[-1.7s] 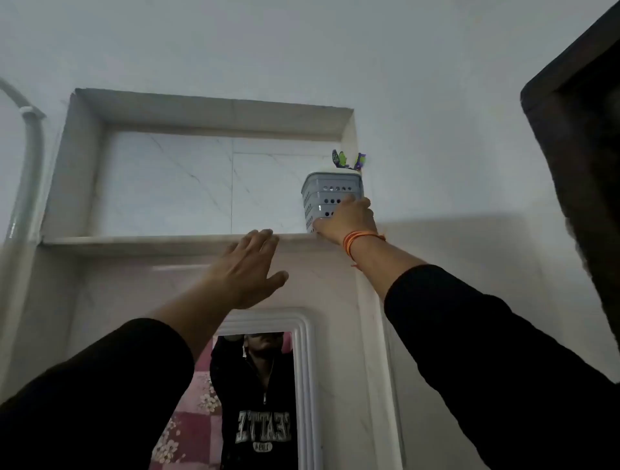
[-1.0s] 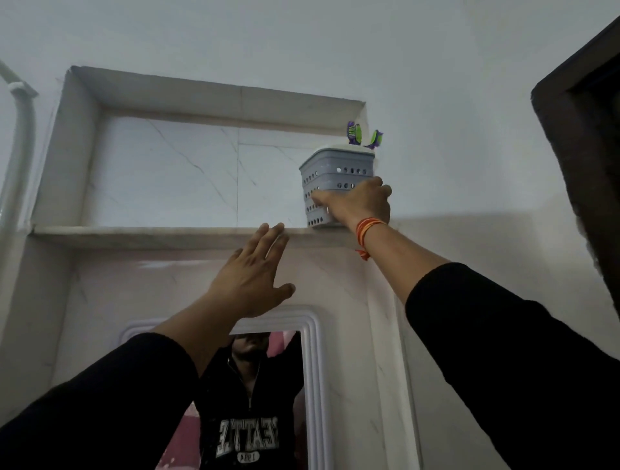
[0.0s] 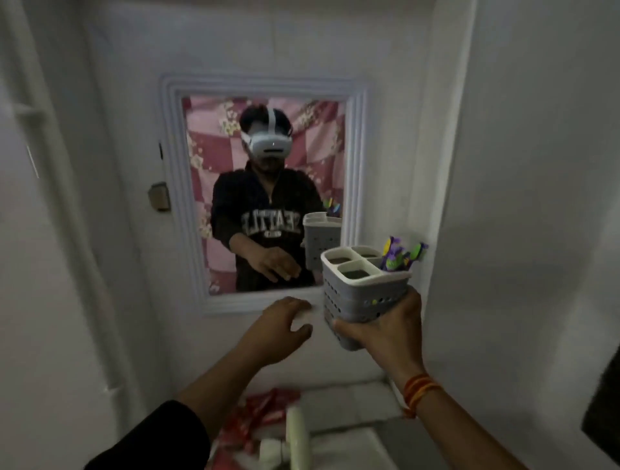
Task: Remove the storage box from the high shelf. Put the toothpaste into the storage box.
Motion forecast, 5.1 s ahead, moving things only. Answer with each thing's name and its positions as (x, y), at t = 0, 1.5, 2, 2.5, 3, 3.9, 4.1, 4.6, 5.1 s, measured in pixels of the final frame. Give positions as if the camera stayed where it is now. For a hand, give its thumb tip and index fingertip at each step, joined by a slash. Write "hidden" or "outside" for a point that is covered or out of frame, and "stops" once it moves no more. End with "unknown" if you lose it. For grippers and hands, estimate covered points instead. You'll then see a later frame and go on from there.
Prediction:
gray perforated storage box with toothbrushes: (366, 294) (345, 434) (346, 436) stops
red toothpaste tube with red cap: hidden (310, 376) (317, 366) (357, 405) (358, 415) (356, 405) (358, 407) (359, 408) (362, 416)
small red toothpaste tube: hidden (296, 386) (296, 386) (296, 386) (296, 386) (320, 374) (340, 371) (356, 399) hidden
left hand: (312, 325)/(310, 305) (323, 381)/(323, 367) (335, 385)/(353, 359) (357, 388)/(358, 378) (315, 372)/(318, 371) (315, 386)/(318, 371) (333, 377)/(331, 364) (349, 393)/(354, 392) (270, 421)/(277, 406)
right hand: (332, 323)/(377, 283) outside/(357, 440) outside/(354, 439) outside/(363, 432) outside/(358, 452) outside/(356, 448) outside/(355, 440) outside/(356, 446) outside/(353, 451)

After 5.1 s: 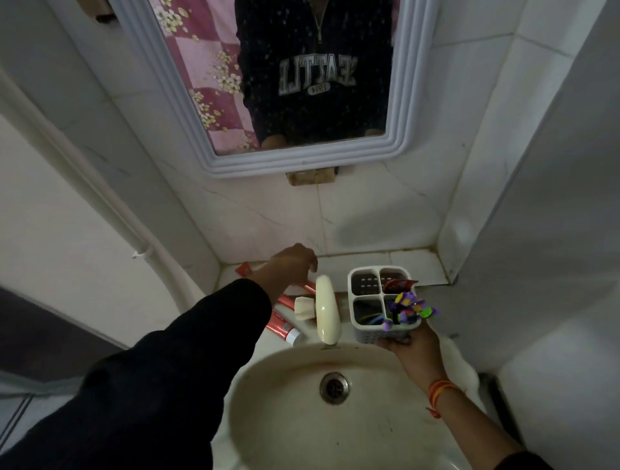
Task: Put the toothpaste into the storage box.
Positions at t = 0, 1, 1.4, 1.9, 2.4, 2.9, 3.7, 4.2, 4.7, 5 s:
small red toothpaste tube: (309, 287) (361, 260) (358, 287) (363, 290) stops
small red toothpaste tube: (287, 301) (287, 301) (287, 301) (287, 301) (286, 301) (306, 264) (359, 286) (370, 287) stops
large red toothpaste tube with white cap: (280, 327) (280, 327) (280, 327) (280, 327) (280, 327) (280, 327) (280, 327) (277, 329) (277, 333) (273, 313)
left hand: (304, 283)/(311, 271) (370, 252)/(364, 245) (355, 288)/(357, 273) (342, 265)/(344, 260) (276, 299)/(281, 294) (299, 250)/(305, 246) (354, 276)/(355, 268) (256, 335)/(273, 312) (266, 341)/(272, 314) (267, 311)/(273, 295)

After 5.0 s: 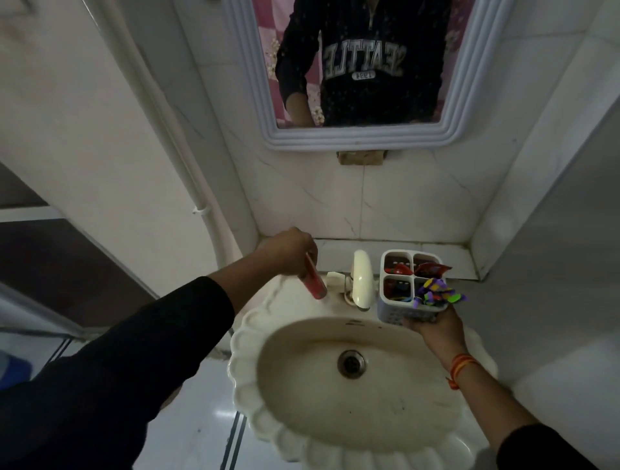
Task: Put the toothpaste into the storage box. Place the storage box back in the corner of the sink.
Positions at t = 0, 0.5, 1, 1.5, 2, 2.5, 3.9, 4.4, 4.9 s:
gray perforated storage box with toothbrushes: (412, 286) (412, 288) (412, 294) (410, 287) (411, 287) (410, 287) (415, 287) (452, 249) (462, 245)
red toothpaste tube with red cap: (432, 269) (430, 269) (429, 270) (430, 269) (431, 269) (430, 270) (433, 271) (470, 222) (479, 214)
large red toothpaste tube with white cap: (311, 276) (402, 236) (400, 288) (394, 290) (396, 293) (398, 295) (397, 293) (439, 244) (451, 234)
slim red toothpaste tube: (292, 238) (292, 238) (292, 238) (293, 253) (294, 262) (300, 245) (419, 257) (463, 213) (476, 208)
left hand: (303, 277)/(310, 264) (395, 221)/(402, 203) (401, 272)/(405, 262) (402, 256)/(396, 247) (297, 255)/(285, 247) (309, 247)/(303, 251) (406, 246)/(391, 259) (450, 203)/(445, 221) (452, 207)/(456, 222)
right hand: (401, 322)/(416, 295) (401, 324)/(417, 300) (403, 323)/(414, 300) (402, 324)/(415, 299) (397, 321)/(412, 295) (406, 324)/(413, 299) (405, 316)/(422, 297) (453, 275)/(468, 252) (468, 267)/(472, 265)

